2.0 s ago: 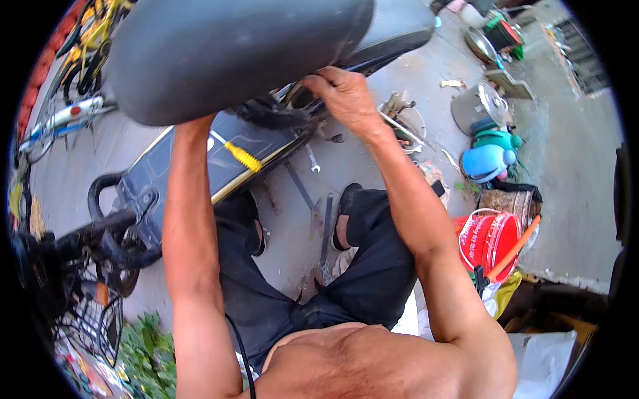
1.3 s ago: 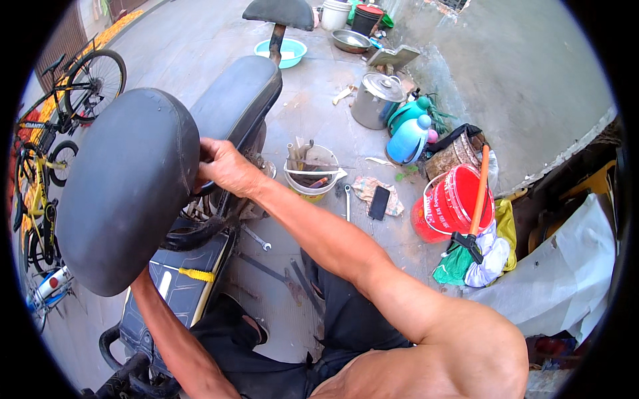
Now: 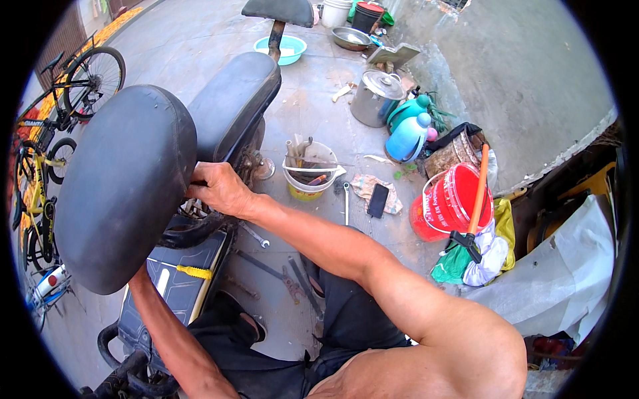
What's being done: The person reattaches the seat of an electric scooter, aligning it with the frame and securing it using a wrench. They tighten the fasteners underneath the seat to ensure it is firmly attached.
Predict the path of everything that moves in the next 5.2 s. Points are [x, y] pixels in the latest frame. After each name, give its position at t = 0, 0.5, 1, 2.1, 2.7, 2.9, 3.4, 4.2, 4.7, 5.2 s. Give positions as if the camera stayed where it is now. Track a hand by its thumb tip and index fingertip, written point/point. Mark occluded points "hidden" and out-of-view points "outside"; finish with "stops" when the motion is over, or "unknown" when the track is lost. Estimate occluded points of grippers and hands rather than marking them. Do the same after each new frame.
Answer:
left hand: [130, 230]/[106, 220] [130, 229]/[108, 219] [136, 220]/[112, 209] [143, 219]/[117, 208] [141, 217]/[121, 206] [142, 217]/[121, 207] [144, 218]/[124, 207] [143, 221]/[125, 211] unknown
right hand: [186, 192]/[185, 184] [188, 186]/[186, 180] [189, 176]/[191, 169] [186, 184]/[187, 177] [185, 199]/[192, 197] [184, 201]/[191, 200] [178, 214]/[185, 222] [174, 222]/[181, 240] [190, 216]/[195, 215] [189, 197]/[189, 193]

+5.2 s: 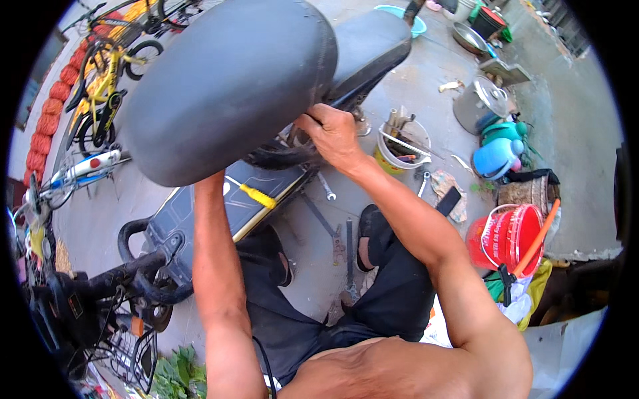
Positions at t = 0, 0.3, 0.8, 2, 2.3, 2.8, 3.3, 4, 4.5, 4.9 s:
rusty metal wrench: hidden hidden [306, 119] [309, 115] [309, 114] [308, 112] [314, 105] [310, 110] [311, 122] [323, 125]
right hand: [298, 119]/[298, 115] [293, 115]/[298, 114] [294, 118]/[295, 116] [295, 118]/[297, 113] [294, 116]/[296, 111] [294, 113]/[297, 108] [302, 108]/[302, 99] [300, 120]/[298, 112] [318, 104]/[318, 112] [340, 99]/[340, 104]

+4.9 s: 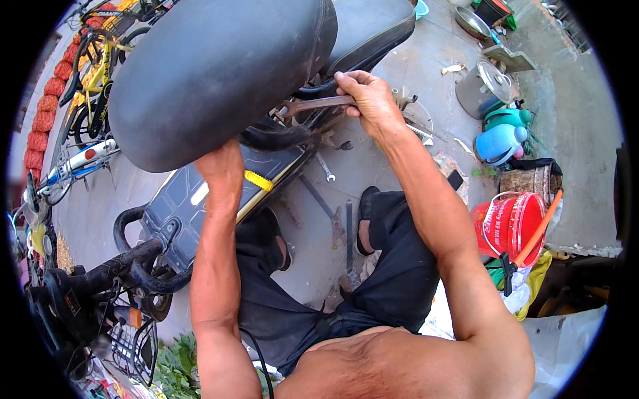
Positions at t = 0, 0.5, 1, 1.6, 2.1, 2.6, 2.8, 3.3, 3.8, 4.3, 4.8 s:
rusty metal wrench: [319, 103] [305, 105] [320, 79] [330, 54] [324, 61] [329, 57] [332, 57] [321, 70] [311, 75] [306, 84] [284, 111]
left hand: [236, 122]/[229, 115] [267, 113]/[274, 119] [240, 117]/[242, 116] [224, 112]/[206, 95] [220, 113]/[205, 96] [220, 115]/[206, 99] [221, 114]/[207, 98] [222, 113]/[209, 98] [220, 114]/[208, 97] [219, 112]/[209, 97] [231, 107]/[220, 90]
right hand: [337, 75]/[338, 81] [332, 74]/[323, 81] [325, 74]/[319, 79] [325, 56]/[317, 64] [314, 66]/[306, 71] [322, 62]/[314, 65] [326, 64]/[319, 66] [311, 76]/[303, 74] [302, 82]/[292, 80] [293, 91]/[285, 89] [280, 120]/[276, 118]

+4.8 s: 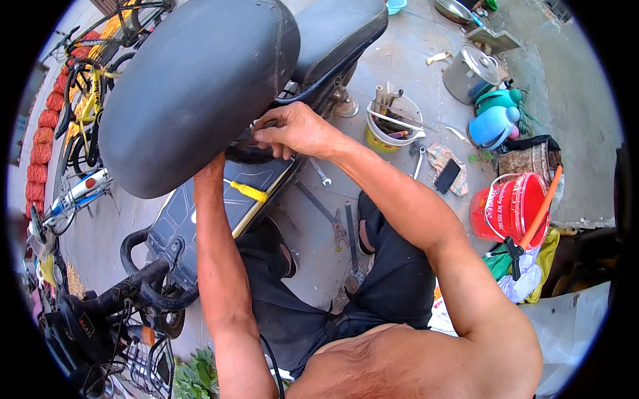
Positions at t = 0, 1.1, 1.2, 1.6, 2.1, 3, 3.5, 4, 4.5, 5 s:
rusty metal wrench: [266, 125] [302, 76] [303, 75] [294, 86] hidden hidden hidden hidden hidden hidden
left hand: [217, 127]/[205, 112] [214, 132]/[199, 117] [216, 132]/[200, 116] [215, 135]/[197, 120] [210, 137]/[191, 122] [206, 135]/[191, 121] [206, 134]/[188, 119] [207, 137]/[187, 121] [213, 127]/[195, 111] [212, 124]/[198, 111]
right hand: [263, 134]/[259, 132] [292, 78]/[283, 78] [293, 79]/[284, 79] [281, 93]/[273, 91] [277, 103]/[270, 96] [273, 106]/[266, 98] [270, 109]/[262, 102] [267, 105]/[270, 99] [267, 94]/[271, 84] [274, 99]/[273, 90]

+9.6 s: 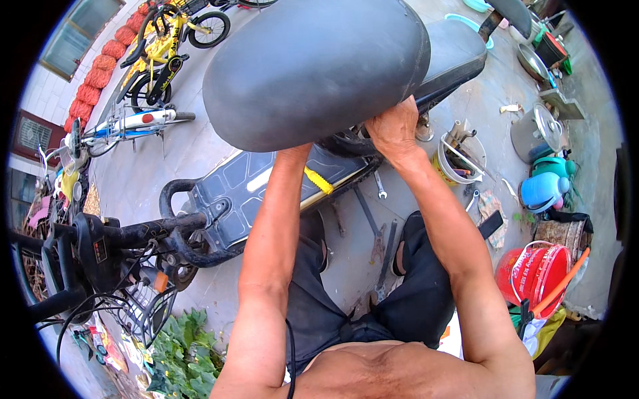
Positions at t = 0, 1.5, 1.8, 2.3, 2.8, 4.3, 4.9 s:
right hand: [368, 98]/[370, 90] [349, 109]/[355, 121] [340, 113]/[342, 133] [365, 114]/[366, 128] [366, 112]/[370, 115] [378, 96]/[385, 89] [382, 92]/[385, 84]

